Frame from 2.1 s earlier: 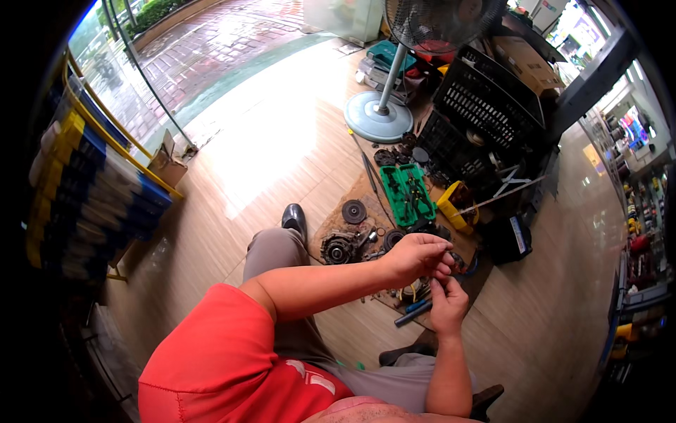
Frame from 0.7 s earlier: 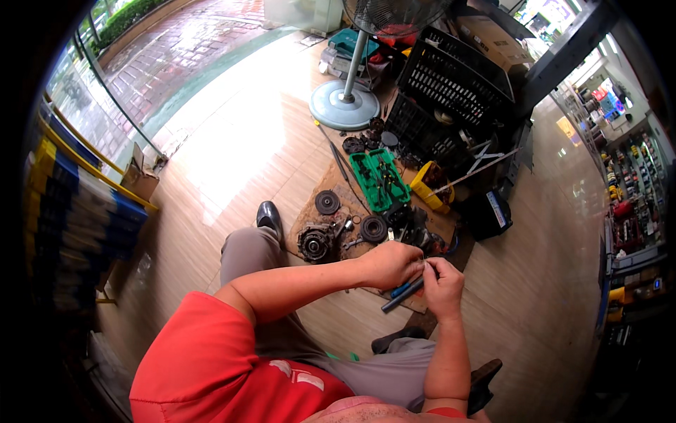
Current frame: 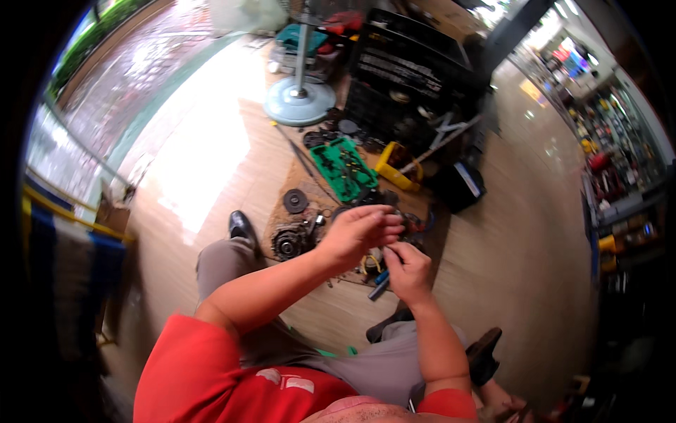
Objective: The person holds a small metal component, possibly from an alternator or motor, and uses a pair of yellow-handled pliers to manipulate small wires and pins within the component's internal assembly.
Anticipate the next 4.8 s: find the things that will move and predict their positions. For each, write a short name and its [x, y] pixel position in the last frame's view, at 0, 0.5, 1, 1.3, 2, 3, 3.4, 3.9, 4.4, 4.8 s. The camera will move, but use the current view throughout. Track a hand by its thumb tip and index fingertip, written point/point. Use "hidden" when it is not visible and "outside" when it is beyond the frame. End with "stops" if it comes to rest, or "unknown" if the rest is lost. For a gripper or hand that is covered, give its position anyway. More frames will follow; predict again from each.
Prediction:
small metal component: [389, 210] [389, 216] [383, 219] [391, 230] [388, 256] [389, 219] [387, 222] [388, 219] [394, 261] [392, 254]
left hand: [378, 212]/[391, 207] [376, 214]/[386, 212] [372, 213]/[385, 215] [377, 220]/[389, 227] [387, 263]/[386, 256] [378, 219]/[387, 214] [381, 222]/[386, 219] [378, 218]/[390, 217] [391, 268]/[392, 266] [390, 270]/[385, 262]

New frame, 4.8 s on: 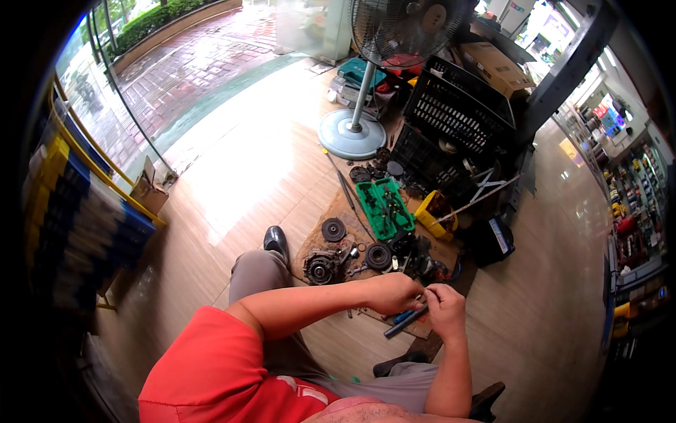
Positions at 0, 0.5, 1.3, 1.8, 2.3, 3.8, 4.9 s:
small metal component: [424, 294] [433, 273] [432, 261] [434, 271] [433, 276] [437, 280] [426, 263]
left hand: [419, 309]/[416, 300] [429, 279]/[433, 267] [422, 259]/[432, 259] [428, 269]/[433, 273] [429, 277]/[432, 282] [431, 280]/[435, 282] [421, 256]/[430, 267]
right hand: [429, 291]/[430, 290] [427, 288]/[428, 286] [422, 291]/[425, 288] [428, 293]/[437, 272] [426, 295]/[435, 273] [420, 288]/[420, 286] [429, 291]/[431, 287]

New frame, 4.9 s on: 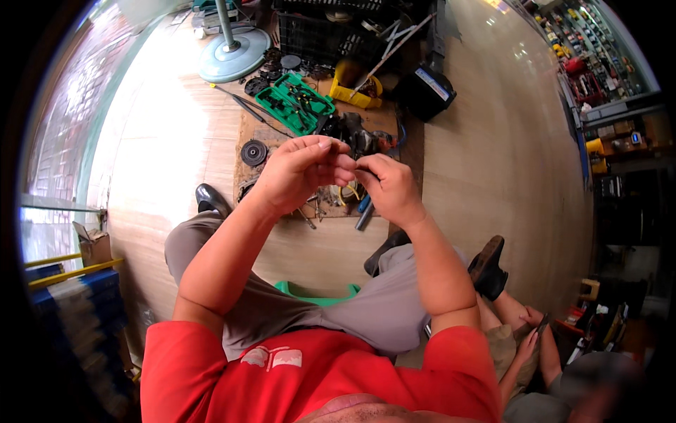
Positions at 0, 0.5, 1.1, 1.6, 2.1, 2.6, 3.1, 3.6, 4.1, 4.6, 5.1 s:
small metal component: [334, 144] [348, 173] [322, 135] [328, 139] [331, 144] [335, 146] [334, 143] [323, 135] [344, 151] [352, 178] [349, 163]
left hand: [323, 139]/[342, 147] [344, 168]/[350, 181] [315, 137]/[335, 133] [319, 143]/[328, 132] [323, 146]/[328, 135] [326, 147]/[329, 141] [327, 146]/[332, 140] [317, 136]/[326, 125] [330, 149]/[342, 149] [349, 186]/[346, 186] [341, 163]/[342, 159]
right hand: [359, 173]/[359, 168] [363, 170]/[368, 167] [345, 175]/[344, 172] [341, 181]/[341, 176] [337, 185]/[337, 169] [338, 180]/[337, 172] [345, 178]/[341, 172] [344, 177]/[339, 181] [346, 177]/[338, 175] [356, 176]/[356, 175] [349, 178]/[349, 178]

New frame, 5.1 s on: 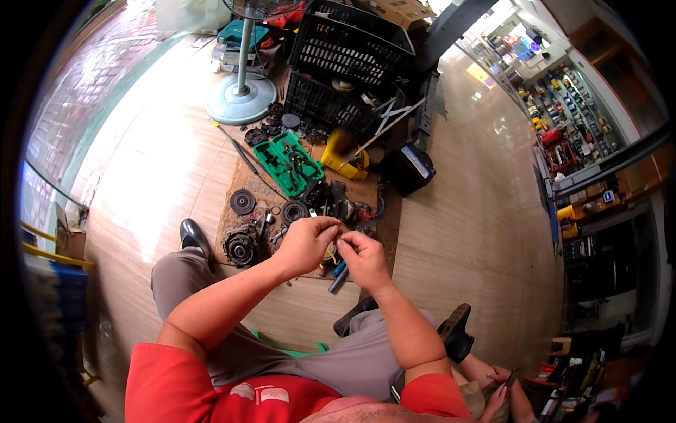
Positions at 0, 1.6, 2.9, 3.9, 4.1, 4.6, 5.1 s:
small metal component: [340, 229] [343, 235] [314, 201] [336, 242] [338, 243] [325, 209] [309, 190]
left hand: [334, 228]/[334, 225] [341, 238]/[344, 243] [309, 199]/[316, 201] [333, 239]/[337, 251] [332, 241]/[335, 251] [320, 212]/[326, 205] [301, 195]/[309, 183]
right hand: [338, 243]/[338, 243] [348, 239]/[344, 234] [327, 244]/[323, 246] [350, 241]/[352, 239] [348, 240]/[351, 239] [327, 247]/[327, 245] [326, 248]/[326, 246]

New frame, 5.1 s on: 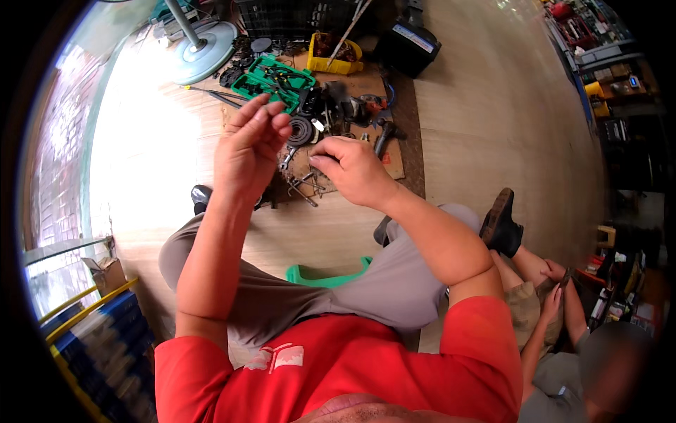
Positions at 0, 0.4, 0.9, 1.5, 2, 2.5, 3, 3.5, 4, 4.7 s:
small metal component: [267, 104] [224, 88] [160, 85] [153, 106] [249, 113] [270, 106] [265, 107] [310, 153] [299, 128] [233, 97]
left hand: [258, 113]/[265, 96] [217, 102]/[226, 86] [153, 101]/[161, 88] [147, 117]/[154, 104] [237, 118]/[248, 112] [262, 111]/[273, 107] [256, 111]/[267, 108] [302, 152]/[307, 159] [294, 133]/[301, 130] [227, 104]/[235, 96]
right hand: [315, 161]/[316, 157] [318, 161]/[319, 157] [319, 162]/[320, 167] [335, 202]/[334, 198] [367, 171]/[356, 138] [302, 157]/[296, 144] [301, 157]/[299, 157] [322, 144]/[326, 142] [306, 157]/[305, 157] [317, 152]/[315, 149]

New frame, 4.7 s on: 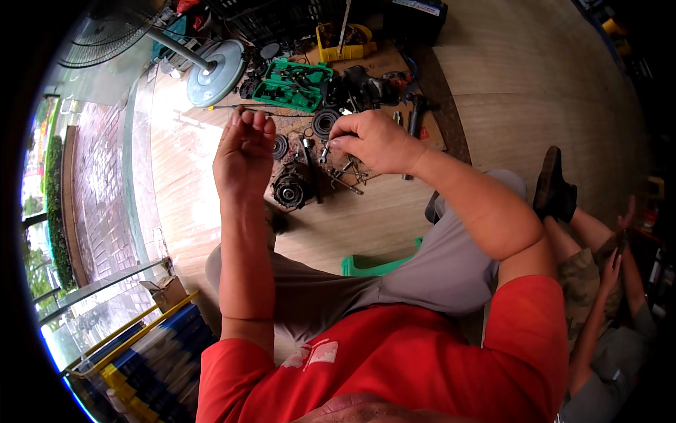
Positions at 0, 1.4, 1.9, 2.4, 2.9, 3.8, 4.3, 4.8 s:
small metal component: [239, 110] [268, 120] [233, 112] [287, 114] [332, 129] [340, 137] [343, 139] [333, 132]
thin copper wire: hidden hidden hidden hidden [435, 165] [342, 128] [345, 127] [343, 149]
left hand: [234, 118]/[241, 109] [257, 124]/[266, 118] [228, 118]/[235, 110] [278, 118]/[285, 116] [323, 133]/[331, 133] [335, 141]/[337, 136] [339, 144]/[341, 143] [323, 135]/[332, 138]
right hand: [335, 142]/[334, 140] [397, 70]/[393, 39] [419, 41]/[433, 21] [365, 92]/[363, 84] [341, 133]/[332, 120] [343, 118]/[342, 120] [347, 112]/[347, 115] [339, 134]/[340, 136]

